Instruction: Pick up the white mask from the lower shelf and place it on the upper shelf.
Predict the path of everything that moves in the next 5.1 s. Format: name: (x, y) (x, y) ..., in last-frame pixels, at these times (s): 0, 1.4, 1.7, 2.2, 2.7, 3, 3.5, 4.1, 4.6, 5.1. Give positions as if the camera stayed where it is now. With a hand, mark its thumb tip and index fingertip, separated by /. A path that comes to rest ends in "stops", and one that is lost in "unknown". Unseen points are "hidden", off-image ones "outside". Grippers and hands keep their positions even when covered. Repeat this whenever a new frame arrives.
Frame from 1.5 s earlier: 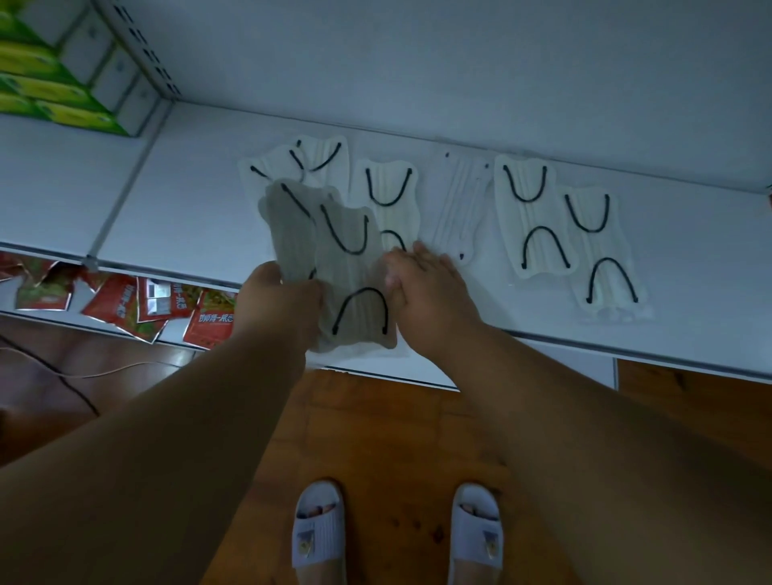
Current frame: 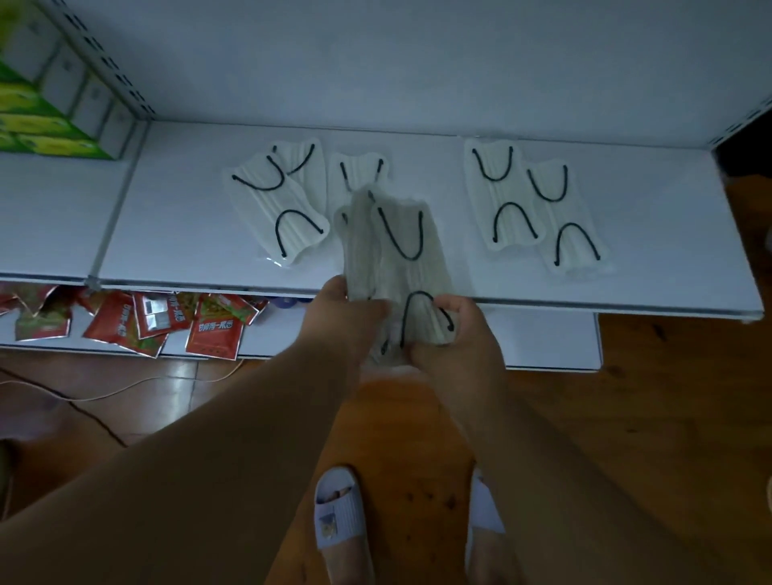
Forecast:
bunch of white masks with black loops: (503, 195) (503, 195) (503, 195) (503, 195) (503, 195) (503, 195) (503, 195) (503, 195) (503, 195) (516, 212)

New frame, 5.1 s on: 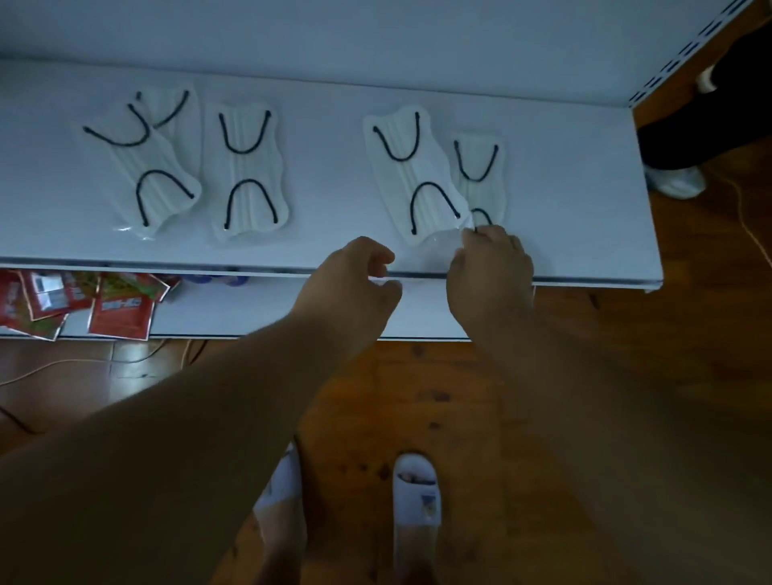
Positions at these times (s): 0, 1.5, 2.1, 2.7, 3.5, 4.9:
bunch of white masks with black loops: (420, 175) (178, 199) (87, 231) (85, 221) (117, 243) hidden
left hand: (397, 276)/(391, 254) (154, 237)/(150, 249) (78, 250)/(76, 255) (19, 219)/(55, 233) (99, 249)/(88, 245) unknown
right hand: (467, 254)/(467, 237) (262, 233)/(263, 244) (144, 179)/(158, 179) (112, 204)/(108, 164) (226, 213)/(224, 214) unknown

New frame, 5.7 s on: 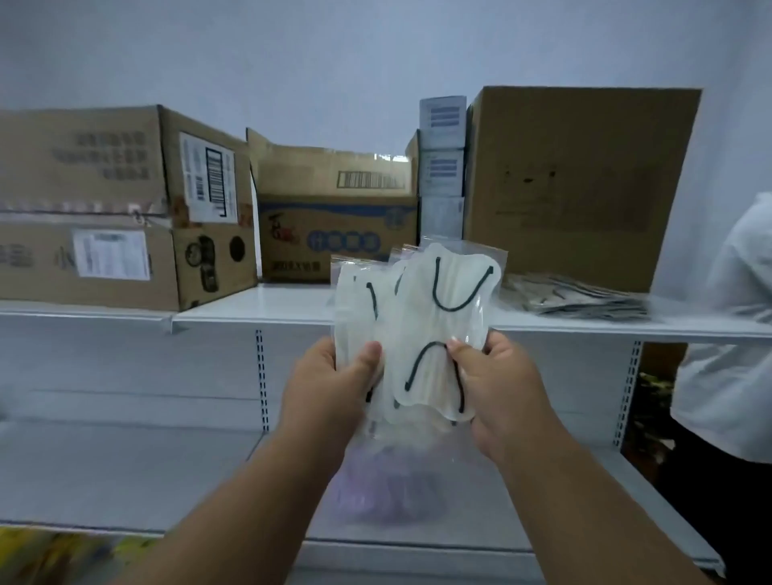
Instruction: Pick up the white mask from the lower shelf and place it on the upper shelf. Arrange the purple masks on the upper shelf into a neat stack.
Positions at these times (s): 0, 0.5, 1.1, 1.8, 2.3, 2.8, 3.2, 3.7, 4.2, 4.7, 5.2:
bunch of white masks with black loops: (416, 338) (414, 248) (384, 279) (390, 284) (390, 284) hidden hidden hidden hidden hidden hidden
bunch of wrapped purple masks: (386, 489) (386, 489) (386, 489) (386, 489) (386, 489) (386, 489) (377, 466) (379, 468) (387, 483) (382, 477) (367, 482)
left hand: (374, 339)/(378, 344) (375, 241)/(383, 246) (353, 266)/(350, 271) (379, 282)/(387, 271) (401, 448)/(402, 443) (359, 477)/(363, 469) (371, 484)/(374, 473) (378, 465)/(365, 464) (379, 479)/(364, 472) (371, 463)/(354, 454) (337, 471)/(348, 461)
right hand: (450, 341)/(444, 337) (439, 242)/(443, 242) (410, 267)/(417, 258) (395, 251)/(401, 257) (438, 417)/(441, 422) (397, 454)/(401, 457) (397, 491)/(401, 499) (378, 480)/(377, 488) (403, 463)/(410, 467) (380, 456)/(388, 454) (368, 467)/(368, 458)

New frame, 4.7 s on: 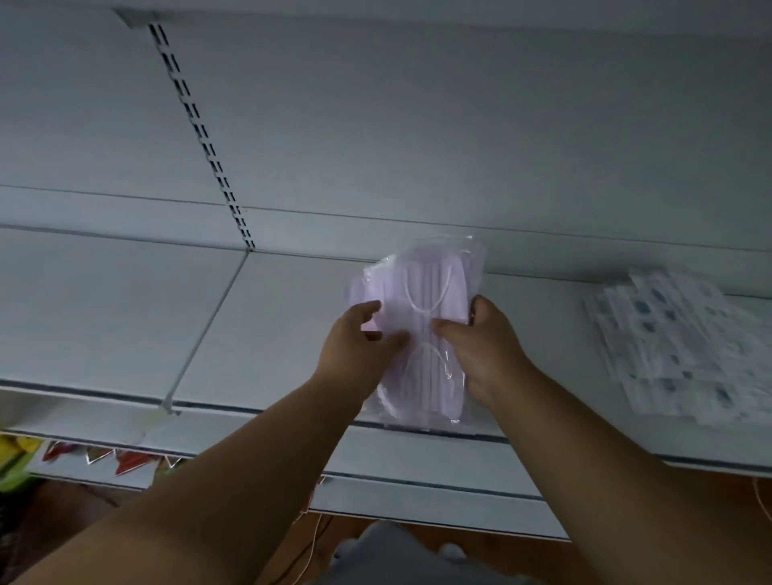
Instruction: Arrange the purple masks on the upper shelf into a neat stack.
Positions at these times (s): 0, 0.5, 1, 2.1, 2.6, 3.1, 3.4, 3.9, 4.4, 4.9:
bunch of wrapped purple masks: (422, 332) (410, 335) (411, 331) (361, 322) (307, 316) (273, 319) (280, 321) (276, 292) (291, 297) (273, 308)
left hand: (410, 330)/(382, 307) (356, 337)/(373, 323) (359, 341)/(355, 321) (247, 322)/(255, 319) (235, 332)/(231, 328) (210, 306)/(192, 332) (220, 317)/(227, 295) (196, 291)/(194, 288) (221, 317)/(212, 274) (225, 319)/(202, 292)
right hand: (426, 325)/(437, 315) (405, 330)/(405, 316) (412, 324)/(424, 315) (372, 327)/(369, 300) (314, 315)/(311, 316) (271, 315)/(276, 304) (278, 313)/(299, 303) (315, 286)/(318, 281) (322, 302)/(327, 233) (302, 321)/(313, 300)

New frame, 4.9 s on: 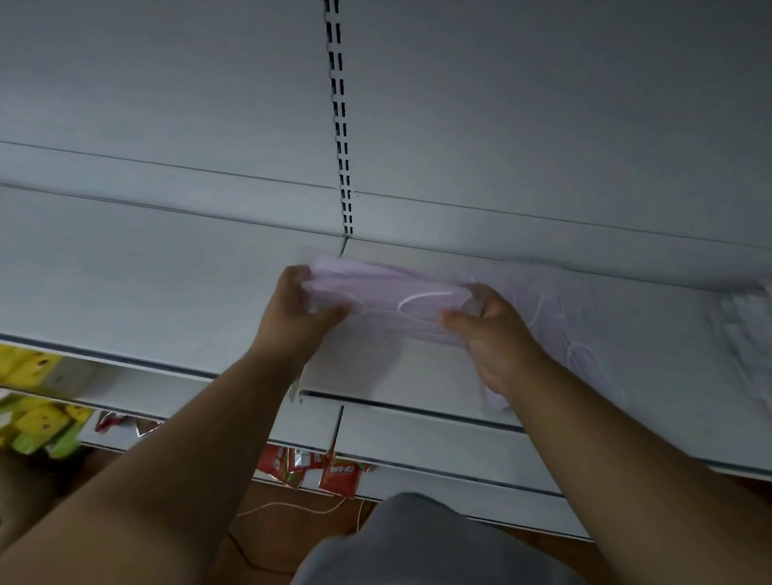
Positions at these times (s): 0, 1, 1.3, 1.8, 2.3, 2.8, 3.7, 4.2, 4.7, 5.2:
bunch of wrapped purple masks: (386, 299) (450, 302) (456, 301) (437, 281) (431, 275) (425, 261) (417, 255) stops
bunch of wrapped purple masks: (552, 328) (552, 328) (552, 328) (552, 328) (552, 328) (552, 328) (552, 328) (588, 324) (583, 337) (553, 324)
left hand: (359, 309)/(328, 279) (393, 280)/(389, 280) (398, 279)/(393, 273) (373, 262)/(365, 266) (357, 263)/(354, 277) (356, 249)/(364, 243) (451, 294)/(458, 276) (557, 332)/(539, 317) (561, 340)/(555, 331) (530, 337)/(530, 303)
right hand: (435, 316)/(445, 294) (510, 277)/(514, 289) (512, 276)/(520, 283) (503, 268)/(501, 273) (500, 284)/(500, 298) (476, 266)/(489, 269) (497, 292)/(498, 280) (590, 357)/(594, 342) (598, 343)/(587, 323) (599, 318)/(606, 301)

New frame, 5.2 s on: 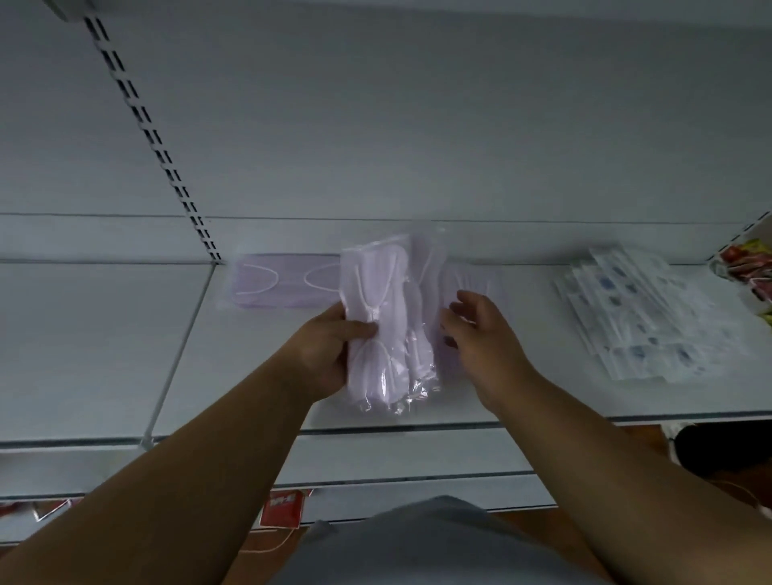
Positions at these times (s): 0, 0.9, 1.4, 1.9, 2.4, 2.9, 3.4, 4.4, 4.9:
bunch of wrapped purple masks: (388, 323) (303, 270) (271, 325) (286, 316) (270, 284) (286, 279) (289, 273) (278, 314) (286, 309)
left hand: (381, 338)/(385, 304) (249, 264)/(269, 281) (251, 326)/(253, 319) (231, 314)/(252, 304) (250, 281)/(261, 265) (254, 270)/(290, 278) (262, 308)/(268, 297) (218, 326)/(223, 313) (221, 314)/(225, 307)
right hand: (442, 309)/(454, 291) (336, 307)/(332, 280) (293, 351)/(312, 335) (347, 306)/(355, 299) (340, 299)/(347, 300) (266, 279)/(300, 273) (308, 283)/(315, 266) (349, 317)/(350, 311) (357, 311)/(369, 326)

